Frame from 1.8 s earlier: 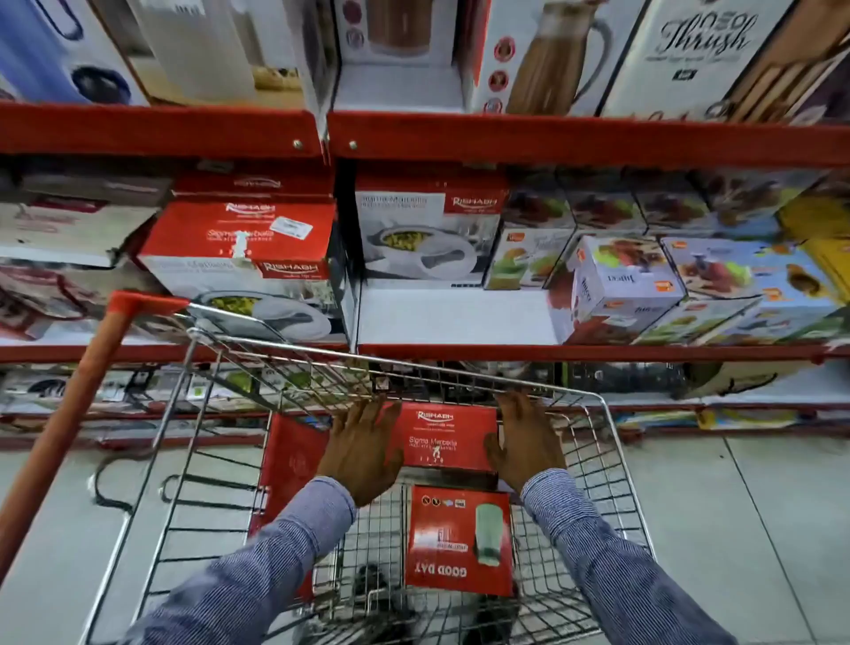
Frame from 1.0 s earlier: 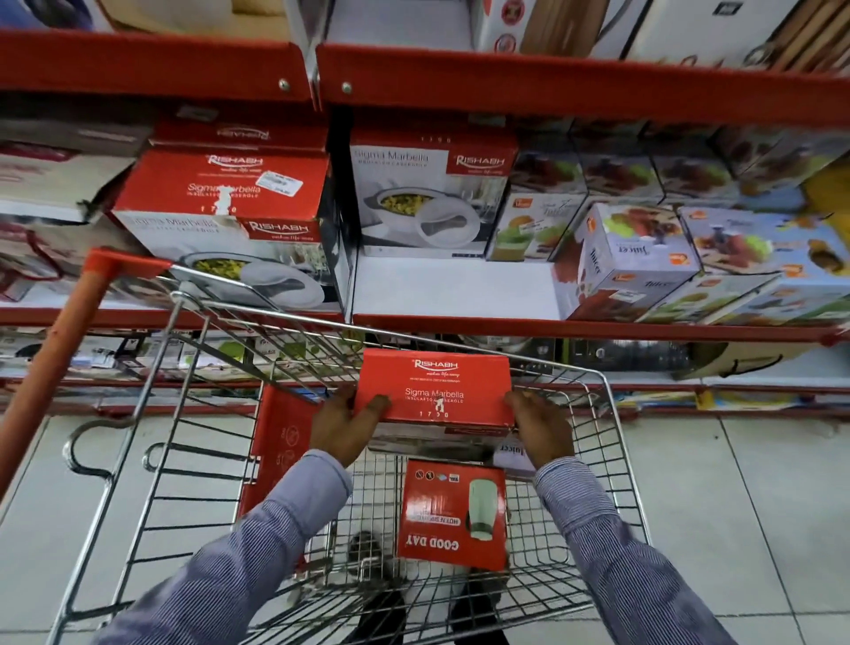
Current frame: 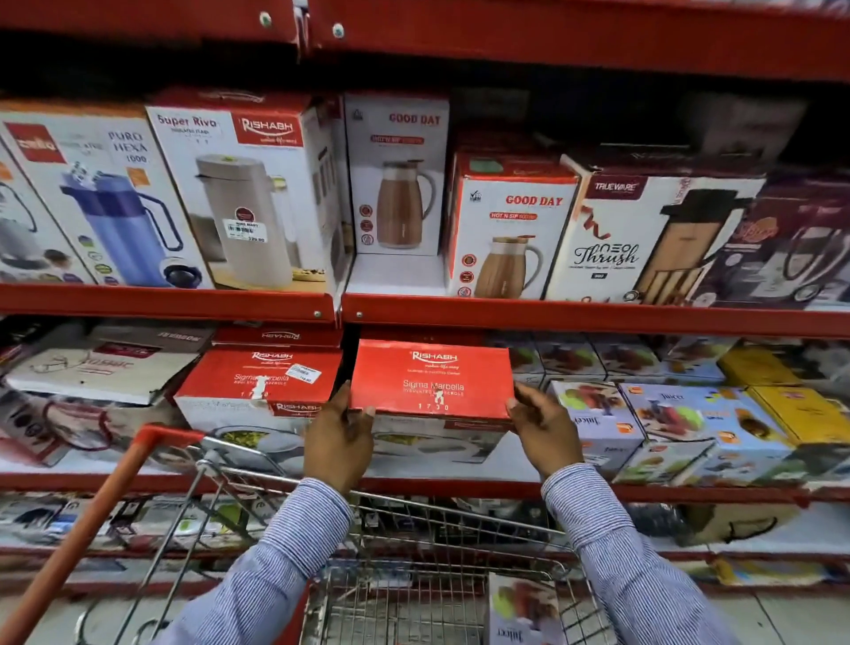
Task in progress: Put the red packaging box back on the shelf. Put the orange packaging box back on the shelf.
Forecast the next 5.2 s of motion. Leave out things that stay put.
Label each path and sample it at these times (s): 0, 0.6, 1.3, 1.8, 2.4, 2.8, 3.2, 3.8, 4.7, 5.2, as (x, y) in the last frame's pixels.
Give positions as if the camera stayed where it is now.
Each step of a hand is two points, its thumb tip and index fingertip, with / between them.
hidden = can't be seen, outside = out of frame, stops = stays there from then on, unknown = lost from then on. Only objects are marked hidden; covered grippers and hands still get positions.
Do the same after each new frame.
orange-topped Good Day flask box: outside outside outside outside (449, 597) (407, 420) (374, 202) (388, 178) (401, 207) (390, 213)
left hand: (367, 409)/(354, 380) (379, 407)/(349, 386) (403, 611)/(375, 613) outside (393, 543)/(389, 510) (332, 330)/(332, 288) (294, 144)/(286, 98) (332, 169)/(328, 119) (382, 156)/(335, 103) (446, 377)/(420, 300)
right hand: (508, 401)/(506, 383) (494, 397)/(493, 381) (510, 587)/(504, 606) outside (520, 530)/(516, 498) (498, 317)/(504, 277) (477, 160)/(484, 117) (450, 158)/(462, 123) (444, 146)/(455, 103) (500, 364)/(525, 294)

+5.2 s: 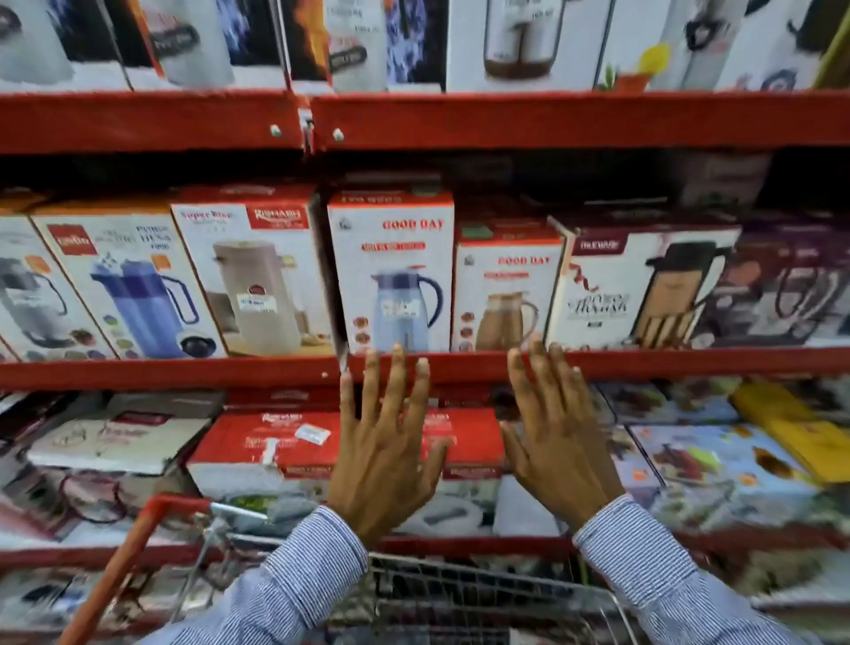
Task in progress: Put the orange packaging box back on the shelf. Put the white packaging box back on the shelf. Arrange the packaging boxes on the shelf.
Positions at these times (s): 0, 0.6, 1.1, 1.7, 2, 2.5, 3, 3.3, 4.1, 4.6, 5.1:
red Rishabh casserole box: (458, 465) (458, 465) (458, 465) (458, 465) (458, 465) (458, 465) (458, 465) (458, 465) (458, 465) (458, 465) (429, 471)
small white juicer box: outside outside outside (567, 622) (585, 546) (570, 488) (558, 475) (560, 469) (564, 463) (563, 469) (521, 495)
left hand: (450, 436)/(421, 361) outside/(509, 601) outside (547, 624)/(538, 613) (553, 562)/(539, 531) (526, 522)/(516, 479) (511, 509)/(512, 472) (517, 501)/(522, 473) (518, 491)/(519, 478) (487, 509)/(489, 501) (385, 509)/(356, 483)
right hand: (502, 419)/(521, 350) outside/(603, 601) outside (609, 606)/(602, 599) (624, 542)/(627, 530) (607, 509)/(603, 479) (586, 495)/(579, 470) (571, 486)/(586, 482) (558, 495)/(548, 424) (551, 503)/(550, 437) (481, 508)/(501, 468)

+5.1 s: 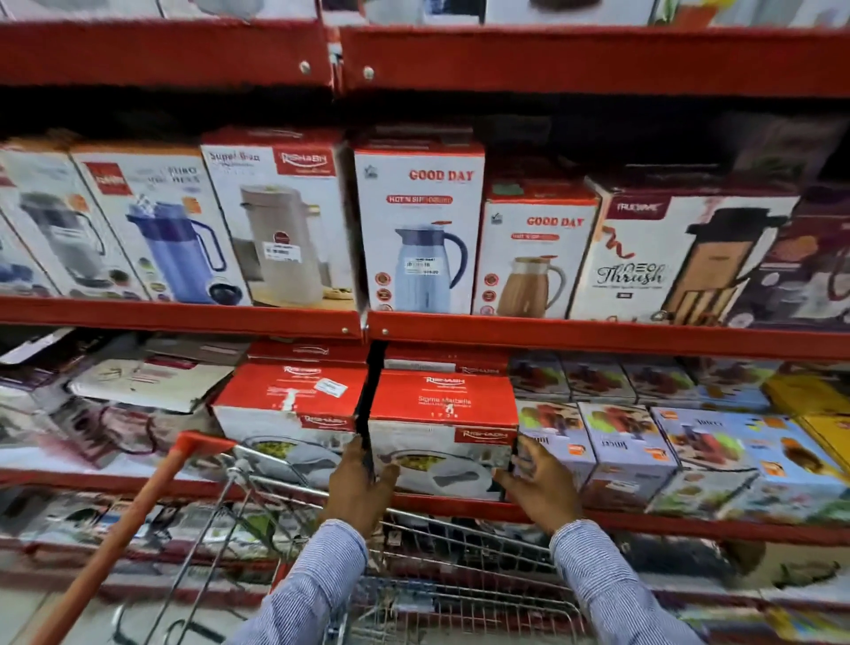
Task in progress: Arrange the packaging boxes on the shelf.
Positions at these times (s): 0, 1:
left hand: (397, 464)/(370, 438) (390, 318)/(363, 292)
right hand: (492, 472)/(515, 436) (458, 316)/(474, 289)

